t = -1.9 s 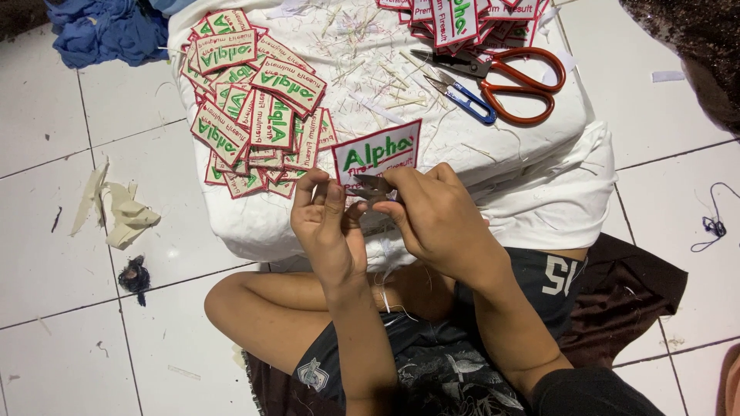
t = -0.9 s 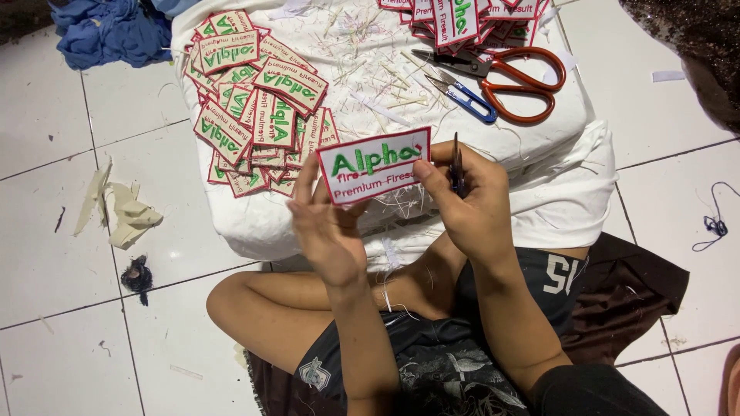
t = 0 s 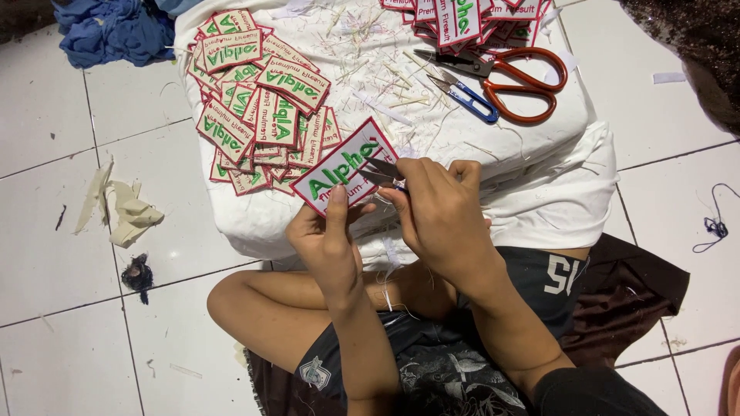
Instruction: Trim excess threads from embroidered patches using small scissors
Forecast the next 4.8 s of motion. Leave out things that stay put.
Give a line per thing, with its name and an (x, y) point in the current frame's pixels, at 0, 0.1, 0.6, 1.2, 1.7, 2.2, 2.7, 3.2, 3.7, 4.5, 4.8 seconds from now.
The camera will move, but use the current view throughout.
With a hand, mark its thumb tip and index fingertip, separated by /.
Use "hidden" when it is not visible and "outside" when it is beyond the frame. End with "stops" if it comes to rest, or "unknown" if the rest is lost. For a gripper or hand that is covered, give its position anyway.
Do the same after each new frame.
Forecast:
embroidered Alpha patch with red border: (346, 169) (346, 169) (357, 170) (351, 166) (350, 167) (346, 181) (320, 189) (329, 189) (316, 183) (329, 180) (317, 180)
small thread snips with dark blades: (393, 178) (392, 179) (400, 170) (397, 184) (385, 187) (428, 171) (408, 183) (399, 190) (401, 191) (396, 190) (405, 178)
left hand: (339, 186)/(351, 187) (339, 186)/(349, 188) (352, 189)/(365, 190) (340, 181)/(345, 181) (347, 186)/(352, 190) (336, 190)/(342, 198) (361, 194)/(359, 197) (357, 203)/(364, 214) (350, 196)/(364, 210) (344, 200)/(377, 223) (336, 203)/(364, 221)
right hand: (379, 189)/(394, 173) (379, 190)/(393, 172) (387, 184)/(399, 169) (381, 196)/(395, 180) (373, 194)/(388, 187) (398, 183)/(403, 163) (386, 195)/(391, 164) (386, 200)/(388, 180) (391, 200)/(397, 186) (383, 201)/(390, 179) (398, 189)/(399, 176)

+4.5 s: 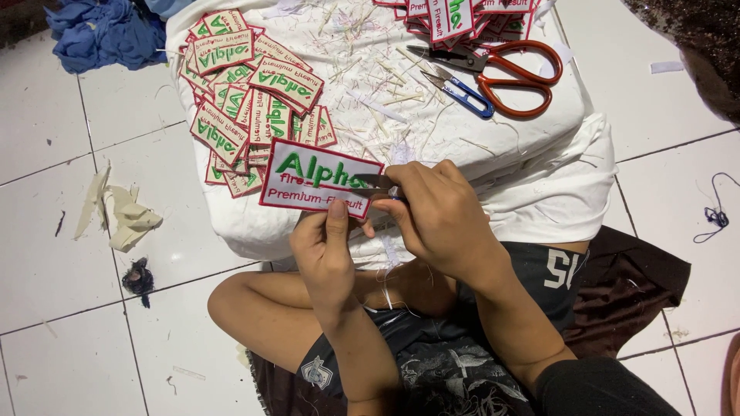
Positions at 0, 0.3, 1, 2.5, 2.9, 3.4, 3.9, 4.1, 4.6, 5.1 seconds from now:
embroidered Alpha patch with red border: (319, 180) (308, 180) (307, 174) (300, 185) (306, 181) (302, 183) stops
small thread snips with dark blades: (387, 188) (397, 176) (384, 196) (385, 187) (380, 185) (379, 189) (389, 179) (387, 182) (371, 191) (384, 182)
left hand: (335, 200)/(369, 222) (327, 203)/(356, 221) (327, 201)/(345, 210) (328, 203)/(341, 204) (336, 193)/(353, 205) (332, 194)/(348, 205) (328, 195)/(347, 205) (326, 196)/(344, 205) (328, 196)/(343, 207) (327, 197)/(343, 211)
right hand: (375, 200)/(381, 178) (389, 187)/(391, 174) (374, 205)/(379, 195) (374, 195)/(382, 178) (373, 192)/(377, 178) (367, 199)/(377, 180) (375, 190)/(387, 169) (373, 193)/(384, 173) (366, 197)/(371, 183) (370, 193)/(385, 174)

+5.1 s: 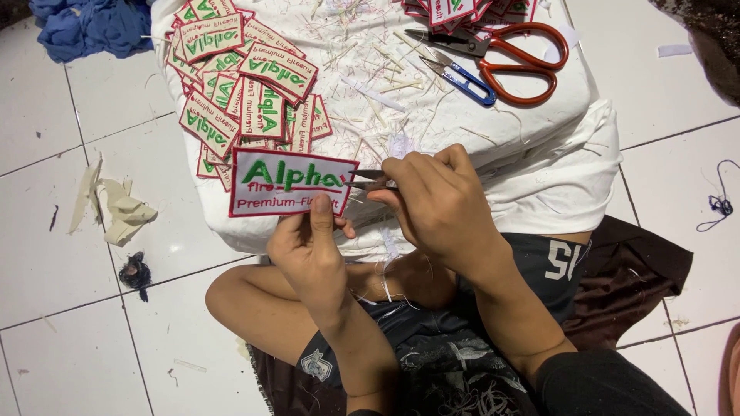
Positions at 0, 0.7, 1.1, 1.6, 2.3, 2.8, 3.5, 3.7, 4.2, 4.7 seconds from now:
embroidered Alpha patch with red border: (291, 184) (292, 193) (290, 194) (290, 197) (292, 199) (305, 194) (310, 197) stops
left hand: (322, 196)/(340, 210) (337, 199)/(344, 208) (334, 198)/(341, 205) (338, 197)/(344, 203) (340, 197)/(349, 207) (350, 193)/(352, 205) (324, 197)/(309, 191) (328, 201)/(316, 196) (336, 204)/(328, 201) (328, 198)/(315, 194)
right hand: (368, 192)/(383, 172) (367, 193)/(379, 172) (378, 197)/(376, 180) (363, 203)/(374, 183) (368, 198)/(379, 182) (372, 192)/(381, 182) (368, 203)/(376, 182) (366, 201)/(375, 183) (365, 205)/(380, 188) (365, 207)/(380, 190)

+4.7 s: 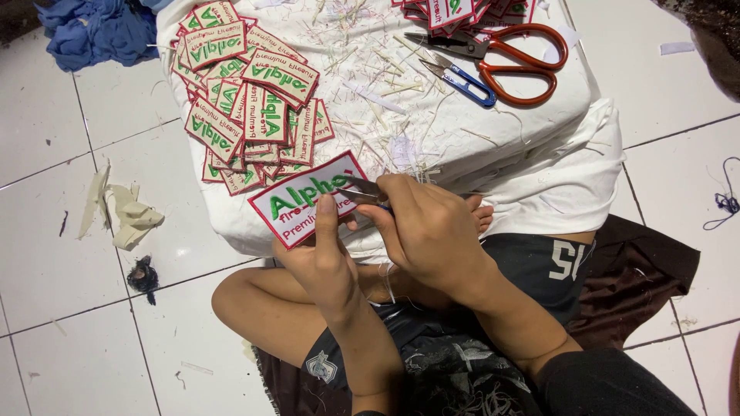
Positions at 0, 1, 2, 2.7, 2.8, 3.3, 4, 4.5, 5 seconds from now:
embroidered Alpha patch with red border: (310, 199) (320, 204) (313, 204) (326, 204) (326, 205) (323, 208) (320, 206) (325, 196) (338, 194)
left hand: (327, 198)/(314, 194) (334, 208)/(318, 202) (330, 206)/(315, 195) (340, 211)/(318, 198) (344, 208)/(320, 196) (341, 203)/(316, 192) (336, 200)/(310, 187) (321, 206)/(323, 202) (333, 207)/(343, 214)

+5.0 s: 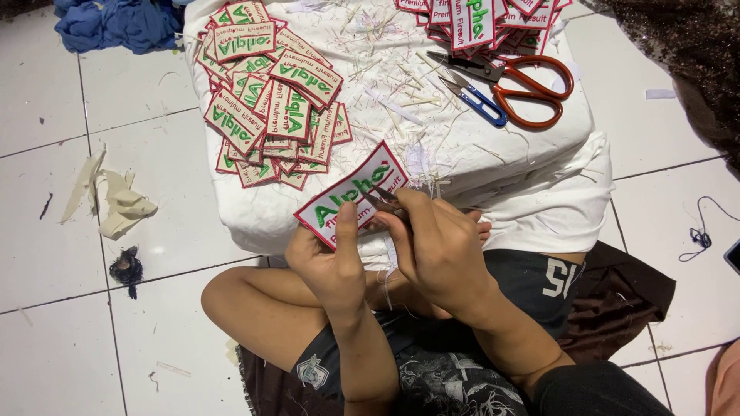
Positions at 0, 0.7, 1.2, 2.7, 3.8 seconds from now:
embroidered Alpha patch with red border: (351, 195) (350, 202) (338, 194) (329, 183) (363, 161)
left hand: (347, 208)/(355, 215) (343, 214)/(354, 229) (335, 206)/(345, 210) (311, 202)/(327, 197) (352, 192)/(346, 193)
right hand: (381, 213)/(390, 200) (377, 214)/(387, 196) (376, 218)/(384, 200) (368, 210)/(375, 193) (376, 200)/(386, 184)

